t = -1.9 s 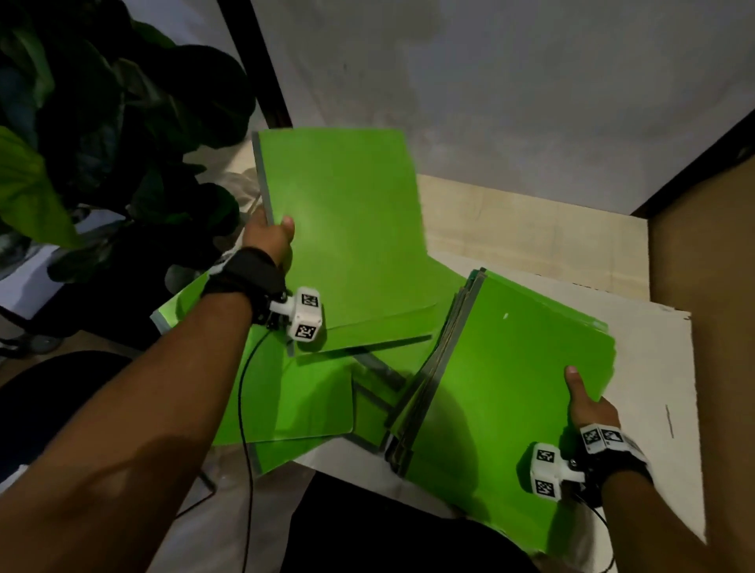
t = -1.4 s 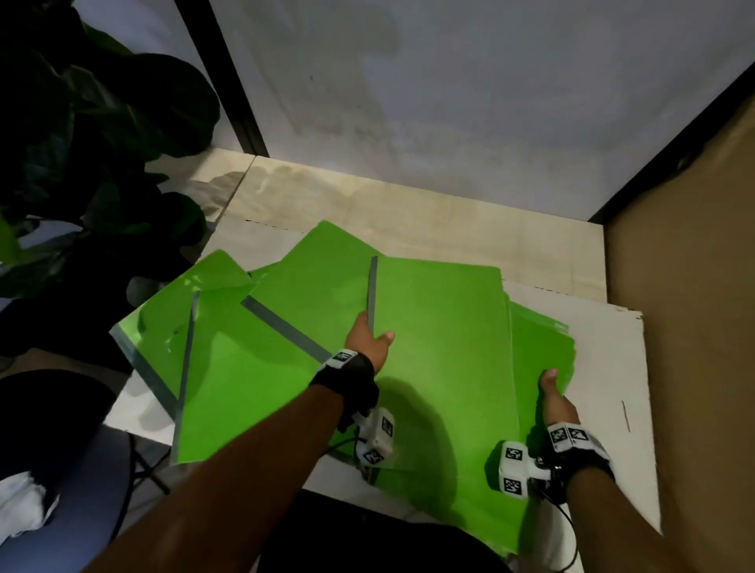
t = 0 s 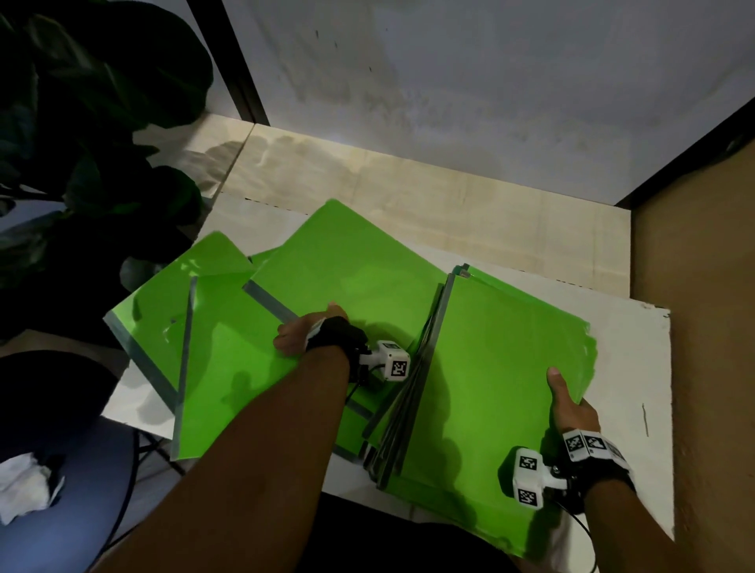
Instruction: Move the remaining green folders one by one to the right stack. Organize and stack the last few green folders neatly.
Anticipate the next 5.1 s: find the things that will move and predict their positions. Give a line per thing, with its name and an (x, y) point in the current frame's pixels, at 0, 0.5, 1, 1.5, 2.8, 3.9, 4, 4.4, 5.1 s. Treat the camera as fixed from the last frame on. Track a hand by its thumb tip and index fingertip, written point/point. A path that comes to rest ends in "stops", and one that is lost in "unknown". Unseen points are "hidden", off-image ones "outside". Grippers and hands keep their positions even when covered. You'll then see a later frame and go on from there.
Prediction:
green folder with grey spine: (348, 295) (347, 282) (270, 347) (271, 353) (500, 394) hidden hidden hidden hidden
green folder with grey spine: (236, 360) (236, 360) (200, 349) (168, 338) hidden hidden hidden hidden hidden
pair of glossy green folders: hidden hidden (353, 346) (353, 346) (353, 346) (330, 341) (329, 341) (327, 344) (327, 331)
left hand: (333, 317)/(290, 343) (327, 291)/(299, 302) (214, 330)/(192, 337) (239, 348)/(184, 358) (450, 348)/(435, 328) (285, 339)/(225, 321) (283, 333)/(229, 318) (280, 333)/(224, 317) (264, 303)/(226, 291)
right hand: (554, 369)/(571, 399) (553, 367)/(571, 399) (553, 369)/(572, 404) (548, 368)/(558, 413) (574, 370)/(562, 402) (557, 365)/(576, 403) (559, 366)/(573, 406) (554, 368)/(558, 408) (553, 368)/(558, 408)

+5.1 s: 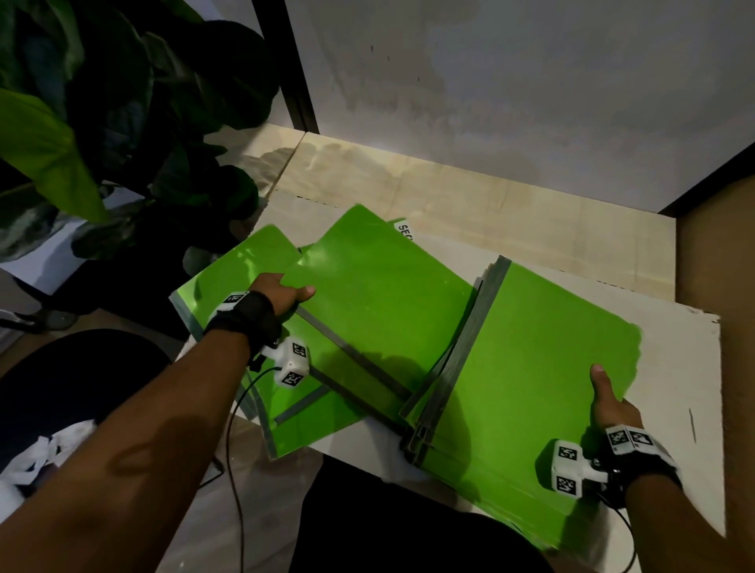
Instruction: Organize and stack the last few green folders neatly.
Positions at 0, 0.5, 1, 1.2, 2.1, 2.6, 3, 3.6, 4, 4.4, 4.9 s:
stack of green folders: (528, 392) (528, 402) (590, 404) (591, 407) (525, 394) (523, 397) (523, 398) (526, 399) (514, 478) (531, 452) (534, 468)
pair of glossy green folders: (377, 307) (410, 231) (515, 366) (506, 370) hidden hidden hidden hidden hidden hidden hidden
bunch of green folders: (309, 408) (309, 408) (309, 408) (309, 408) (309, 408) (327, 333) (351, 333) (382, 242) (591, 296) (574, 282) (566, 297)
left hand: (314, 286)/(279, 275) (316, 180)/(319, 165) (477, 272)/(473, 212) (440, 301)/(381, 277) (464, 316)/(440, 286) (290, 331)/(234, 350) (318, 332)/(251, 337) (285, 215)/(284, 196) (436, 215)/(440, 199) (421, 245)/(408, 240) (426, 264)/(413, 252)
right hand: (594, 366)/(597, 410) (596, 365)/(603, 412) (611, 362)/(609, 402) (630, 361)/(598, 401) (608, 360)/(601, 410) (603, 358)/(604, 413) (600, 360)/(597, 412) (607, 359)/(600, 407) (607, 394)/(600, 409) (609, 371)/(599, 403) (606, 367)/(610, 405)

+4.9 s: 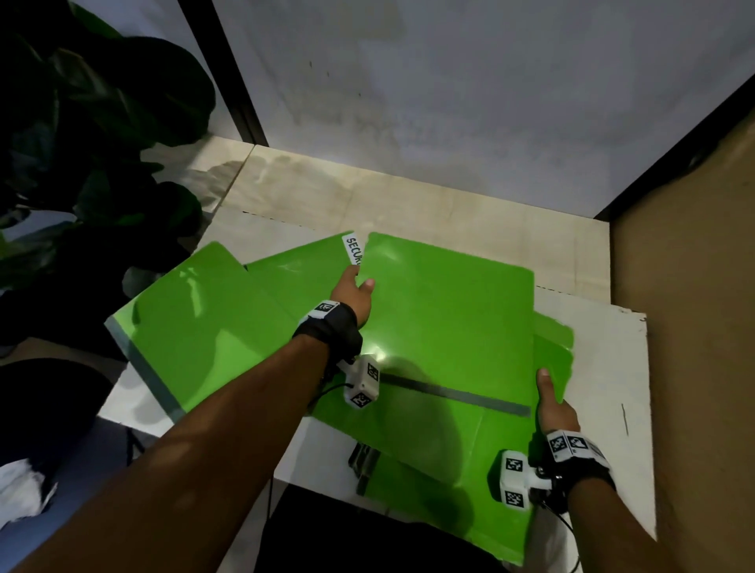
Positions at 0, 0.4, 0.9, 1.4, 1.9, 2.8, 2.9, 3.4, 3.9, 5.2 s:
stack of green folders: (484, 473) (479, 469) (478, 497) (506, 421) (472, 408) (476, 400) stops
bunch of green folders: (446, 325) (447, 370) (463, 329) (402, 396) (452, 391) hidden hidden hidden hidden hidden
green folder with grey spine: (195, 325) (195, 325) (195, 325) (195, 325) (195, 325) (208, 335) (227, 336) (274, 331) (280, 331) (172, 162)
left hand: (369, 278)/(357, 267) (379, 297)/(372, 291) (409, 211)/(416, 195) (410, 305)/(402, 252) (426, 331)/(391, 302) (279, 369)/(273, 352) (236, 373)/(186, 368) (221, 372)/(208, 372) (272, 357)/(225, 376) (100, 194)/(92, 191)
right hand: (544, 370)/(552, 404) (550, 362)/(551, 408) (544, 406)/(548, 414) (546, 364)/(546, 409) (563, 364)/(542, 404) (535, 369)/(542, 413) (536, 368)/(542, 413) (535, 368)/(538, 416) stops

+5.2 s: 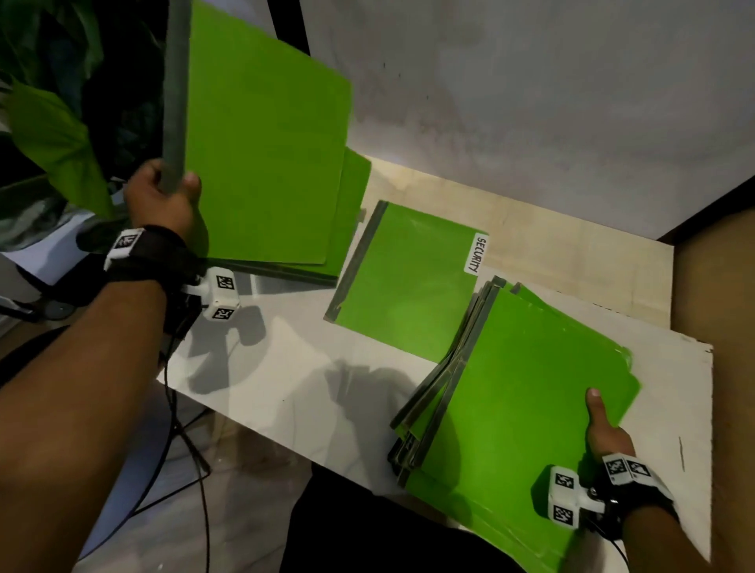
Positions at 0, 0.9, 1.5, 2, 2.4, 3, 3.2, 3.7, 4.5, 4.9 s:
stack of green folders: (521, 413) (520, 416) (520, 418) (517, 419) (514, 417) (514, 419) (514, 428) (504, 410) (474, 408) (475, 406)
green folder with grey spine: (260, 148) (392, 248) (371, 305) (374, 279) (411, 259) (431, 203) (478, 192) (561, 371) hidden hidden
green folder labelled SECURITY: (407, 278) (407, 278) (407, 278) (407, 278) (407, 278) (553, 201) (607, 173) (652, 350) hidden hidden
left hand: (192, 173)/(187, 170) (315, 205)/(318, 194) (339, 333)/(290, 337) (326, 307)/(319, 297) (368, 276)/(331, 263) (370, 234)/(364, 217) (393, 230)/(392, 213) (464, 374)/(442, 337) (468, 301)/(468, 284) (453, 293)/(422, 276)
right hand: (589, 392)/(586, 444) (591, 385)/(592, 435) (590, 386)/(595, 438) (592, 385)/(591, 439) (593, 388)/(598, 434) (595, 383)/(601, 432) (602, 382)/(589, 428) (620, 388)/(588, 414) (539, 371)/(543, 388) (530, 367)/(536, 385)

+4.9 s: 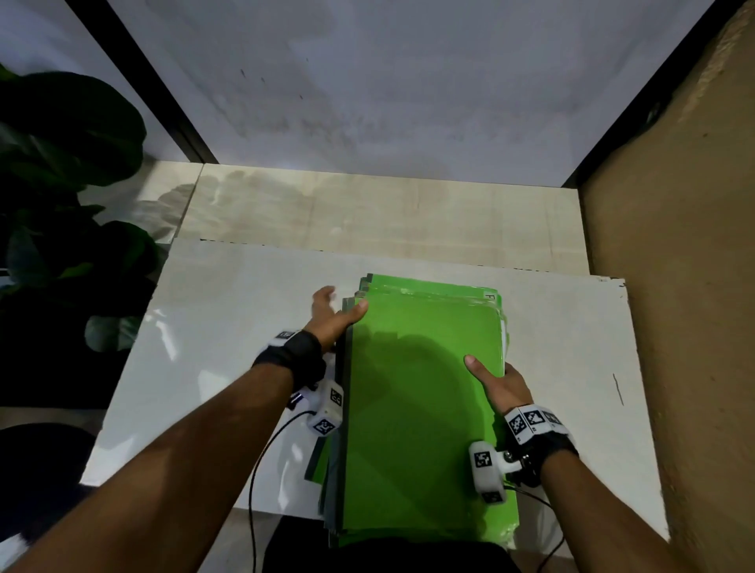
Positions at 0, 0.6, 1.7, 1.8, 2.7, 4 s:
stack of green folders: (422, 408) (401, 294) (388, 318) (383, 321) (388, 309) (541, 416)
left hand: (371, 302)/(341, 289) (309, 303)/(292, 252) (250, 277)/(264, 238) (238, 275)/(262, 238) (306, 359)/(281, 251) (507, 332)/(478, 352)
right hand: (464, 354)/(479, 365) (454, 300)/(494, 261) (499, 286)/(501, 269) (500, 283)/(505, 261) (458, 308)/(481, 276) (594, 340)/(602, 380)

